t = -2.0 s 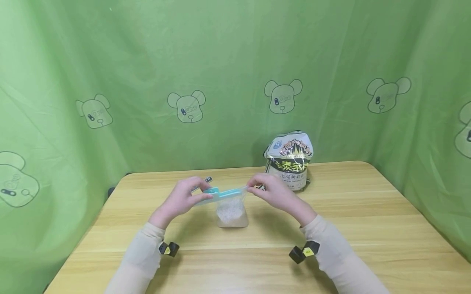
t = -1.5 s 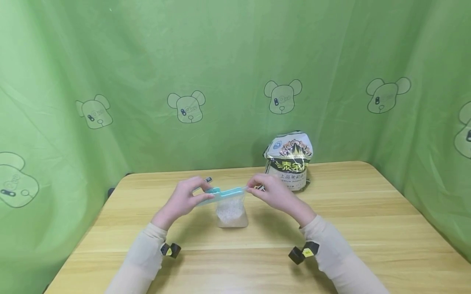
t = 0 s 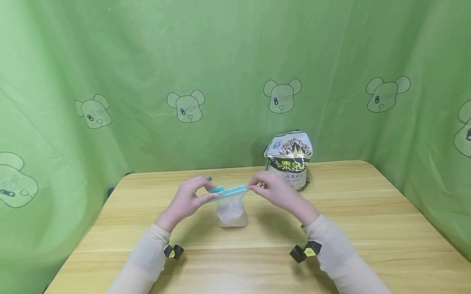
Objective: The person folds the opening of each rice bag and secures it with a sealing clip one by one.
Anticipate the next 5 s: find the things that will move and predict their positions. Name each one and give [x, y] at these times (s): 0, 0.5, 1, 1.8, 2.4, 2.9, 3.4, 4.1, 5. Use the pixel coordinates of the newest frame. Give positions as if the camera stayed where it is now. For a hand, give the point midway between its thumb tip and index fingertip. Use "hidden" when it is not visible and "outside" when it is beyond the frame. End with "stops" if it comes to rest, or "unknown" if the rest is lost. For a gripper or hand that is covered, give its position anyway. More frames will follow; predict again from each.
turquoise sealing clip: [222, 194] [222, 194] [223, 194] [223, 193] [223, 192] [225, 191] [228, 190] stops
left hand: [228, 193] [228, 193] [228, 193] [228, 193] [229, 193] [231, 192] [234, 192] [238, 191] [231, 184]
right hand: [260, 186] [263, 181] [260, 179] [258, 196] [252, 201] stops

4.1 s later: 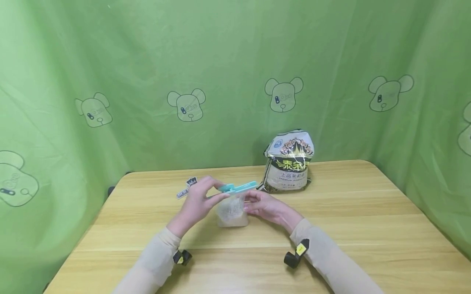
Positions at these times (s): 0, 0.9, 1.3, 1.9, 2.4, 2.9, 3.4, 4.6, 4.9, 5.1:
left hand: [239, 191] [232, 183] [227, 180] [221, 176] [227, 165] [259, 155] [289, 147] [302, 161] [294, 163] [293, 165]
right hand: [252, 201] [254, 201] [259, 191] [280, 169] [300, 153] [329, 141] [336, 141] [319, 155] stops

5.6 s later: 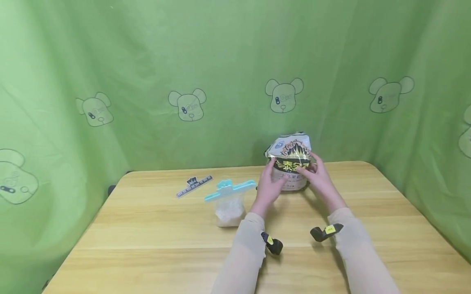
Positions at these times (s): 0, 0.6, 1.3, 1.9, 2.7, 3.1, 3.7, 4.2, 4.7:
large printed rice bag: [290, 163] [291, 164] [292, 168] [296, 176] [298, 192] [300, 200] [300, 204] stops
left hand: [291, 166] [293, 169] [296, 174] [298, 182] [297, 196] [296, 202] [295, 206] [291, 204] [281, 184]

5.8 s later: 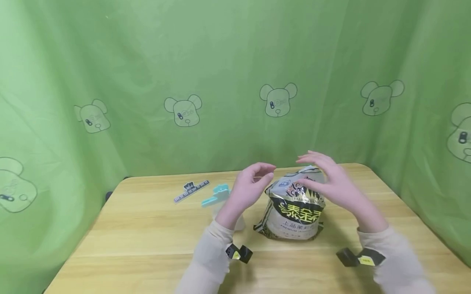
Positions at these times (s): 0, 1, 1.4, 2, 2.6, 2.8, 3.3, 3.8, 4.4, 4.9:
left hand: [285, 170] [286, 182] stops

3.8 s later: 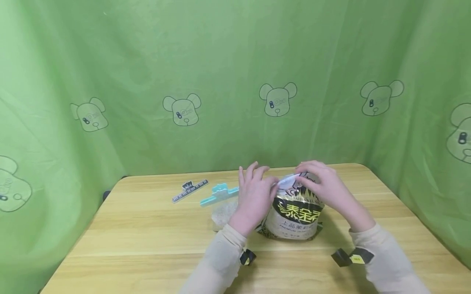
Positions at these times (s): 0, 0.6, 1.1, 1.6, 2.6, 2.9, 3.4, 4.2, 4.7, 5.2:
left hand: [290, 182] [289, 183] [288, 183] [284, 184] [300, 180] [296, 180] [292, 181] [283, 184] [281, 183] [262, 169]

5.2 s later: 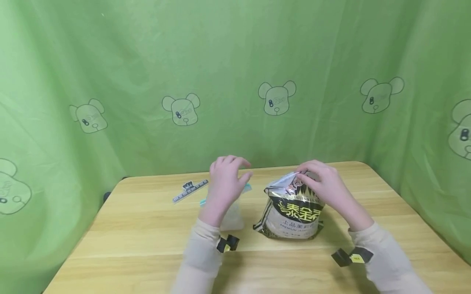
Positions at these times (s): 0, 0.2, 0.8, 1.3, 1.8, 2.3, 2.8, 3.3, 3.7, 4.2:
left hand: [262, 169] [250, 164] [208, 157] [199, 164] [199, 176] [201, 185] [201, 188] [202, 188] [201, 186] [205, 184]

